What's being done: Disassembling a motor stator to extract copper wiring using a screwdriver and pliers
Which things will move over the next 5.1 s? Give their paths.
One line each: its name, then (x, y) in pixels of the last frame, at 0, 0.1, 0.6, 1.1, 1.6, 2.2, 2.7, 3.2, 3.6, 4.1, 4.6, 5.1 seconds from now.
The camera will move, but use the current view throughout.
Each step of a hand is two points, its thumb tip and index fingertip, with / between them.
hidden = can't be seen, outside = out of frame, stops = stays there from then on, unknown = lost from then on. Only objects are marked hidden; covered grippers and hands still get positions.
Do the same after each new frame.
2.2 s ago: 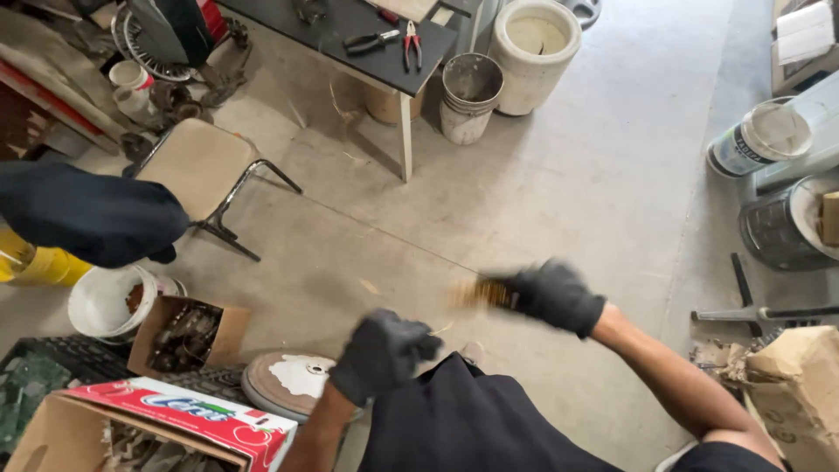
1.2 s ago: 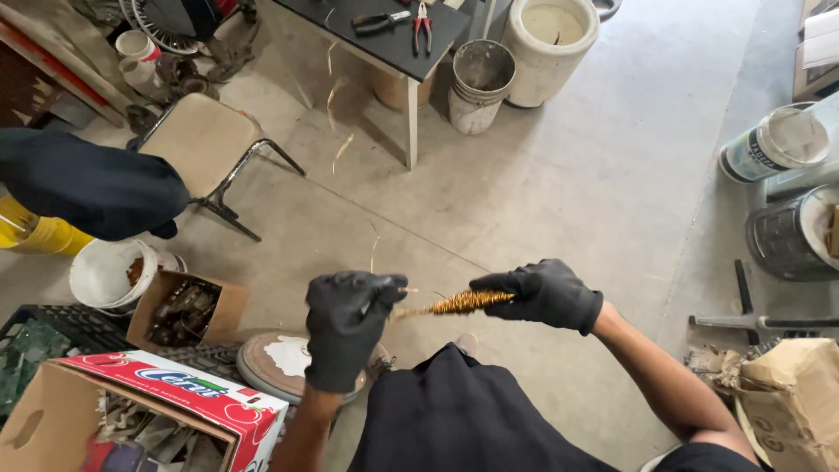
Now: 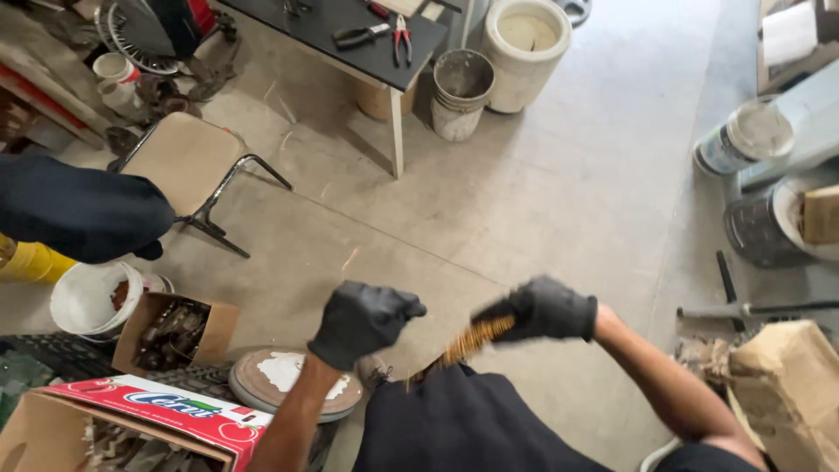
copper wire bundle: (475, 338) (498, 367) (491, 360) (492, 360) (513, 287) (509, 291) (473, 187) (410, 217) (398, 141) (405, 87) (417, 21) (401, 12)
left hand: (412, 305)/(414, 303) (410, 303)/(416, 300) (441, 317)/(444, 317) (454, 322)/(455, 317) (487, 307)/(486, 304) (454, 249)/(459, 248) (436, 254)/(437, 253) (390, 192)/(392, 198) (355, 155)/(363, 160) (363, 92)/(363, 98) (364, 29)/(365, 24) (362, 14)/(368, 9)
right hand: (492, 343)/(475, 318) (523, 375)/(491, 349) (519, 357)/(499, 356) (517, 341)/(503, 318) (543, 298)/(534, 267) (532, 296)/(515, 276) (492, 204)/(494, 179) (430, 224)/(421, 213) (408, 151)/(407, 141) (414, 91)/(421, 81) (425, 23)/(414, 18) (407, 16)/(407, 5)

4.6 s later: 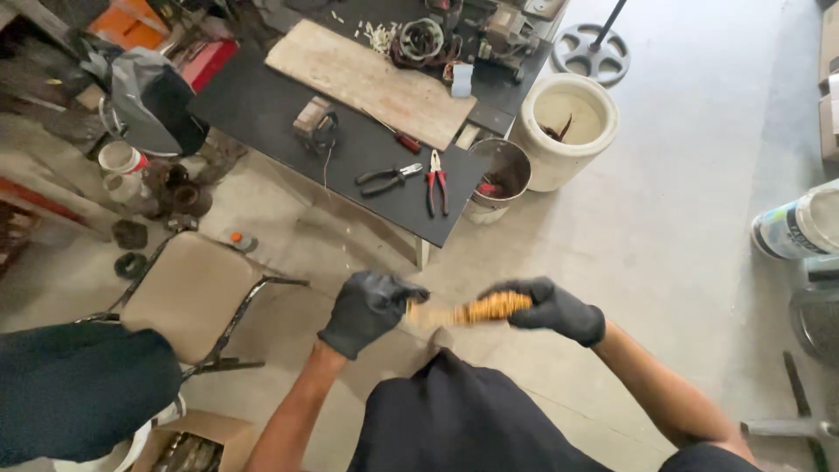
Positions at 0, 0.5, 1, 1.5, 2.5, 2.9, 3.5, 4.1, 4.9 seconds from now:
copper wire bundle: (485, 308) (457, 246) (420, 194) (391, 196) (337, 204) (305, 172) (359, 80) (367, 92) (357, 69)
left hand: (411, 298)/(413, 293) (407, 271)/(415, 266) (406, 252)/(397, 256) (384, 263)/(384, 256) (339, 212)/(335, 210) (329, 217)/(330, 214) (338, 138)/(341, 148) (347, 89)/(350, 103) (357, 127)/(363, 125)
right hand: (498, 321)/(479, 296) (465, 275)/(463, 246) (442, 239)/(431, 215) (424, 233)/(414, 200) (373, 236)/(373, 218) (350, 213)/(347, 196) (386, 124)/(392, 116) (392, 137)/(392, 121) (369, 113)/(381, 105)

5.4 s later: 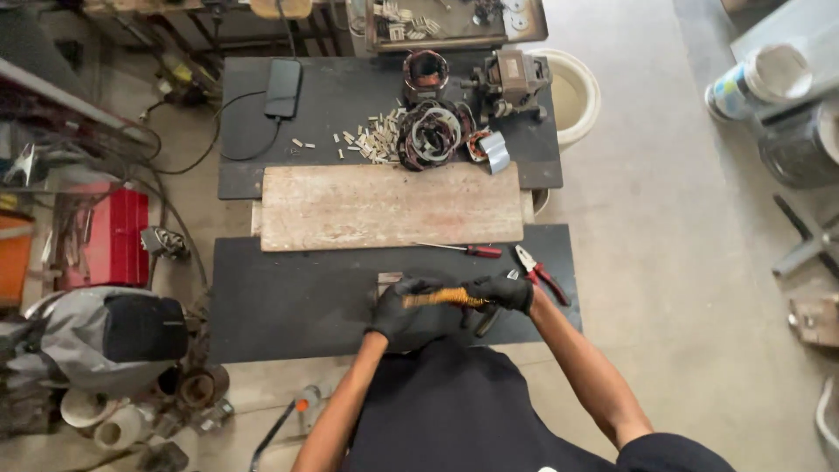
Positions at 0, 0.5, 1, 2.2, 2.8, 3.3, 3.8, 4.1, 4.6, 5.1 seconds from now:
copper wire bundle: (446, 296) (423, 262) (470, 264) (439, 270) (403, 256) stops
motor stator with rusty steel core: (389, 282) (389, 282) (389, 282) (389, 282) (389, 282) (388, 300) stops
left hand: (430, 294)/(436, 283) (435, 269)/(432, 263) (453, 265)/(447, 261) (342, 294)/(347, 297) (356, 290)/(359, 294) (357, 290)/(362, 296) (360, 301)/(361, 305) (373, 291)/(371, 292) (366, 315)/(364, 311) (368, 311)/(367, 306)
right hand: (460, 296)/(466, 299) (434, 278)/(446, 271) (474, 264)/(455, 261) (447, 257)/(458, 251) (435, 298)/(450, 295) (418, 282)/(415, 260) (409, 283)/(412, 272) (404, 285)/(403, 276) (416, 295)/(417, 287) (409, 291)/(409, 283)

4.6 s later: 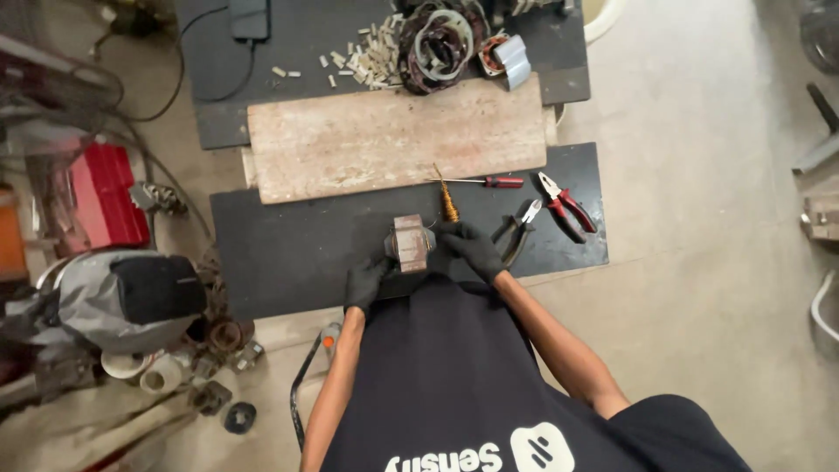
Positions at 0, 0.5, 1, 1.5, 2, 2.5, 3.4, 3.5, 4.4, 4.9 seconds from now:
left hand: (389, 258)/(385, 254) (389, 252)/(387, 247) (381, 237)/(378, 236) (386, 248)/(385, 246) (378, 240)/(382, 238) (392, 239)/(388, 236) (390, 252)/(390, 241) (391, 253)/(389, 244) (385, 246)/(388, 242) (379, 247)/(387, 247)
right hand: (441, 234)/(439, 225) (431, 229)/(430, 221) (425, 225)/(427, 218) (429, 229)/(432, 220) (433, 227)/(433, 219) (417, 226)/(419, 218) (428, 245)/(429, 233) (431, 243)/(431, 232) (439, 243)/(441, 239) (449, 246)/(452, 243)

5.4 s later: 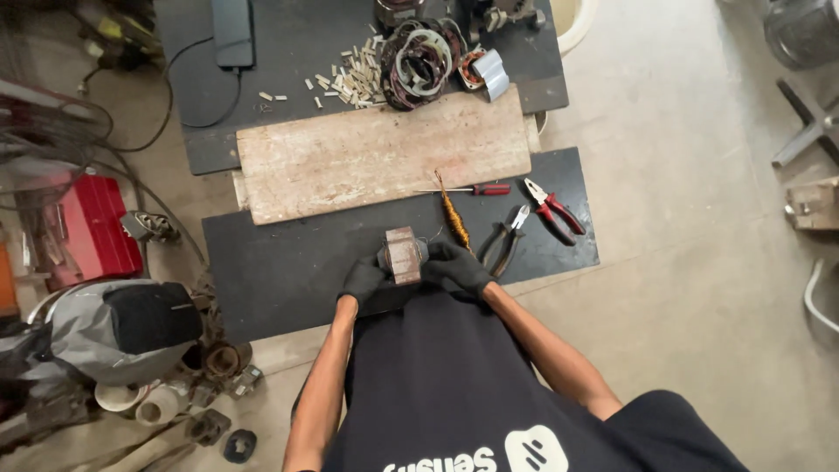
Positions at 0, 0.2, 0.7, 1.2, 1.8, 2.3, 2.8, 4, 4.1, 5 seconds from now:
left hand: (388, 269)/(390, 258) (388, 269)/(392, 262) (386, 256)/(383, 250) (347, 252)/(351, 249) (365, 249)/(368, 252) (374, 259)/(375, 251) (383, 258)/(382, 261) (367, 249)/(372, 253) (371, 247)/(375, 253) (375, 246)/(376, 249)
right hand: (423, 264)/(422, 251) (408, 267)/(405, 252) (446, 244)/(437, 242) (477, 213)/(479, 205) (425, 259)/(417, 232) (429, 259)/(431, 249) (451, 248)/(438, 223) (429, 242)/(433, 231) (429, 234)/(432, 226) (430, 230)/(426, 221)

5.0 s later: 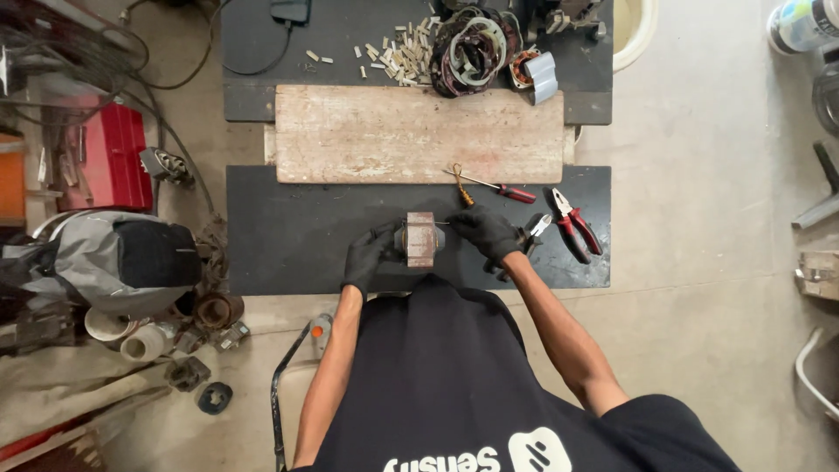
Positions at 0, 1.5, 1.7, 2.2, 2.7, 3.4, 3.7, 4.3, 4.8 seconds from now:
left hand: (396, 229)/(396, 231) (395, 235)/(395, 234) (394, 228)/(399, 224) (395, 252)/(395, 242) (394, 234)/(396, 232) (400, 234)/(396, 226) (396, 247)/(394, 243) (378, 231)/(380, 233) (394, 231)/(393, 233)
right hand: (452, 224)/(449, 214) (442, 231)/(444, 223) (430, 226)/(432, 220) (438, 239)/(441, 230) (441, 225)/(443, 221) (430, 223)/(431, 214) (442, 239)/(444, 227) (441, 231)/(441, 226) (437, 228)/(437, 221)

